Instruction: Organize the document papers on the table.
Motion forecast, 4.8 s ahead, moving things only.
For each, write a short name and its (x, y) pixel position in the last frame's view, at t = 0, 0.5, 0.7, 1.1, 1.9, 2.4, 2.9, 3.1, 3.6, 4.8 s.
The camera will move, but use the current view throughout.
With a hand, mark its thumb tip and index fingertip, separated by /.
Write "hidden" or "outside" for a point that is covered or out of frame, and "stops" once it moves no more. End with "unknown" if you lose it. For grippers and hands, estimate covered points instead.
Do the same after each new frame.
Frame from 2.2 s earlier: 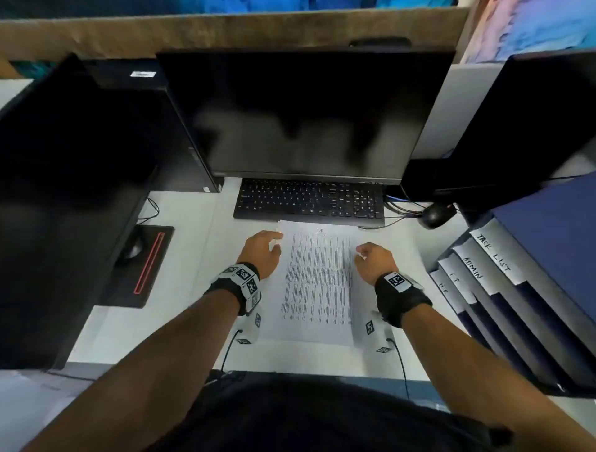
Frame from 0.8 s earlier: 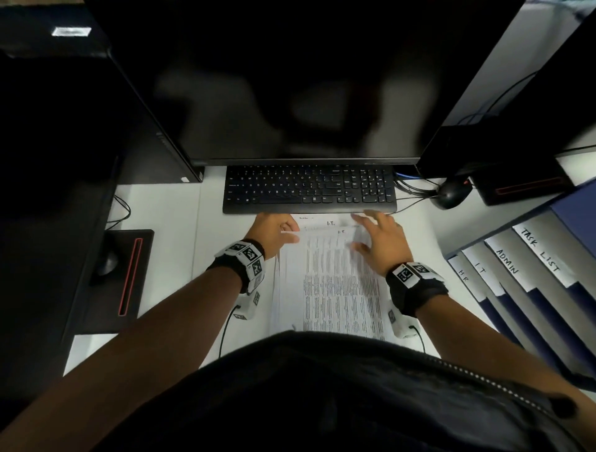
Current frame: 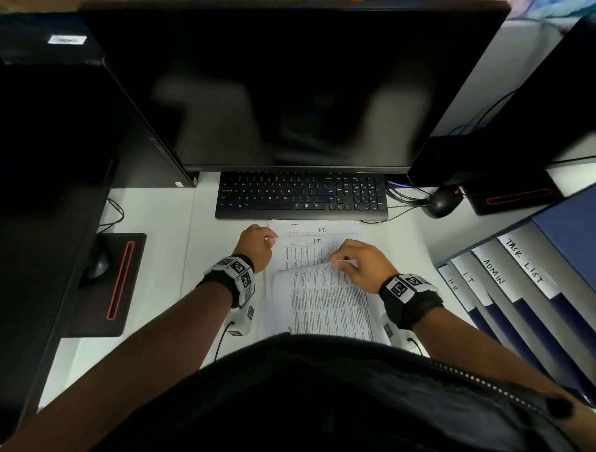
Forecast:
left hand: (267, 238)/(273, 238) (286, 235)/(294, 242) (275, 228)/(284, 229) (278, 238)/(279, 224) (283, 235)/(283, 231) (291, 233)/(295, 240) (277, 235)/(277, 222) (280, 232)/(281, 218) (283, 247)/(289, 249) (280, 234)/(282, 236)
right hand: (334, 264)/(329, 262) (332, 252)/(325, 250) (335, 250)/(329, 247) (329, 255)/(323, 247) (326, 253)/(318, 250) (322, 249)/(314, 244) (325, 248)/(322, 244) (322, 256)/(317, 245) (319, 258)/(314, 253) (318, 254)/(312, 249)

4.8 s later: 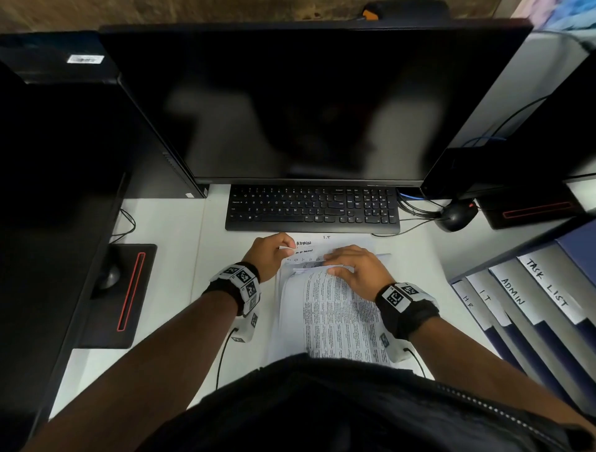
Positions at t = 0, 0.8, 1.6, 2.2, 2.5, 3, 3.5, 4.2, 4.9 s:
left hand: (290, 247)/(292, 250) (282, 249)/(286, 235) (286, 252)/(296, 257) (286, 246)/(289, 233) (287, 247)/(288, 234) (298, 258)/(299, 256) (299, 261)/(305, 251) (300, 258)/(298, 254) (298, 261)/(303, 257)

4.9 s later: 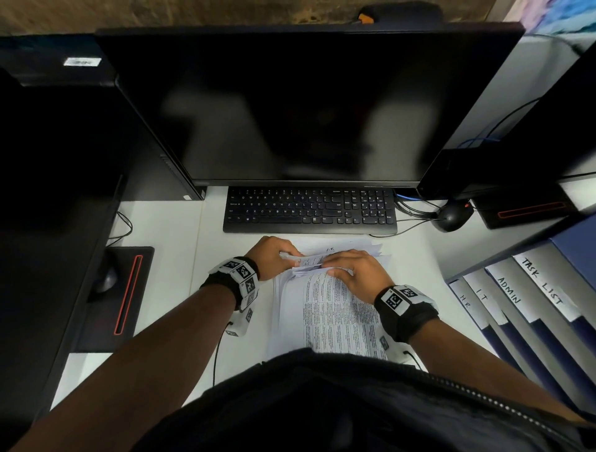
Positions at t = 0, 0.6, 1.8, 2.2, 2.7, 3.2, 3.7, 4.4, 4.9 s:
stack of printed papers: (329, 306) (331, 309) (345, 355) (380, 334) (337, 306) (334, 304) stops
printed sheets marked I.T.: (319, 254) (320, 243) (308, 262) (328, 303) (332, 312) hidden hidden hidden hidden
left hand: (296, 263)/(301, 258) (285, 227)/(288, 220) (266, 191)/(267, 187) (298, 250)/(305, 249) (308, 265)/(311, 262) (272, 236)/(277, 232) (285, 251)/(285, 235) (286, 249)/(282, 246) (289, 262)/(298, 267)
right hand: (329, 270)/(322, 264) (332, 270)/(325, 264) (353, 252)/(351, 255) (335, 224)/(336, 256) (326, 258)/(330, 262) (329, 272)/(326, 266) (332, 283)/(328, 274) (324, 276)/(322, 271) (330, 274)/(328, 268)

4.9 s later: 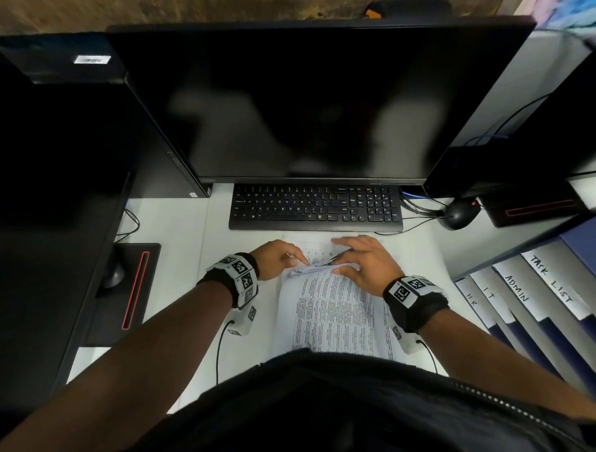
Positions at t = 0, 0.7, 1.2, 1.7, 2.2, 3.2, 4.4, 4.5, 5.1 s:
left hand: (294, 259)/(304, 264) (296, 247)/(296, 241) (288, 260)/(301, 261) (273, 250)/(289, 227) (298, 244)/(298, 244) (264, 252)/(289, 233) (296, 254)/(301, 259) (299, 248)/(302, 256) (288, 248)/(289, 238)

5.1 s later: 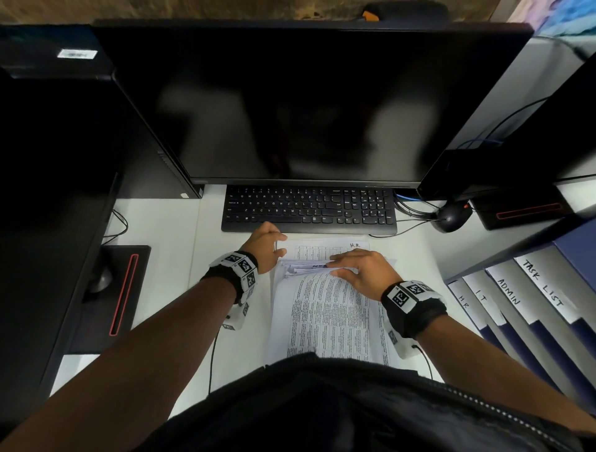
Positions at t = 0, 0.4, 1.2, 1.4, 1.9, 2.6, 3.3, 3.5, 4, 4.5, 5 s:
left hand: (282, 250)/(283, 240) (278, 251)/(288, 249) (285, 243)/(293, 247) (275, 247)/(277, 236) (283, 249)/(285, 246) (272, 249)/(291, 251) (284, 250)/(283, 245) (276, 253)/(297, 251) (272, 250)/(280, 234) (294, 257)/(290, 238) (277, 259)/(302, 259)

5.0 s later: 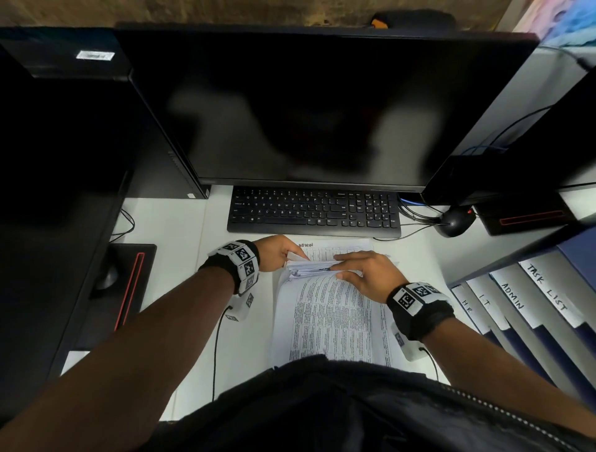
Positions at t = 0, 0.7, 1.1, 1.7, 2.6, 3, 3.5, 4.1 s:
left hand: (282, 259)/(307, 260) (281, 254)/(290, 244) (275, 258)/(302, 264) (292, 249)/(287, 242) (289, 260)/(298, 265) (293, 240)/(297, 239) (278, 265)/(287, 247) (283, 249)/(289, 249)

